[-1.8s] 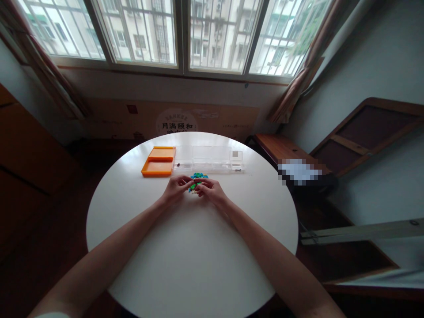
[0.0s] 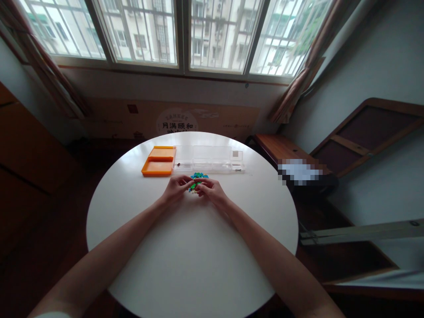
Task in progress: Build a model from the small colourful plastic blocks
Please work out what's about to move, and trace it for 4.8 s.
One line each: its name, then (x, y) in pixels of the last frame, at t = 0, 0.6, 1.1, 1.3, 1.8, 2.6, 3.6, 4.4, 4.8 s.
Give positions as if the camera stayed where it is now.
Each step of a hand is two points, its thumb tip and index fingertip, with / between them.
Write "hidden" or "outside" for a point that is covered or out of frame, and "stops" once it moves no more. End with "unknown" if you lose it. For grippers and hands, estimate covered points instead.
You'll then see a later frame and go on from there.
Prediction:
small dark brown block piece: (194, 181) (194, 180) (195, 180) (194, 180) (194, 179) (181, 164) stops
left hand: (196, 182)/(194, 182) (196, 182)/(194, 182) (196, 182)/(194, 181) (196, 181)/(194, 181) (195, 181)/(194, 181) (181, 165)/(180, 165) (188, 180)/(189, 181) (197, 187)/(197, 186) (197, 187)/(197, 187)
right hand: (196, 185)/(193, 181) (196, 185)/(193, 181) (196, 185)/(193, 181) (196, 185)/(194, 181) (196, 185)/(194, 180) (202, 180)/(200, 178) (202, 191)/(201, 192) (197, 183)/(197, 183) (197, 183)/(199, 186)

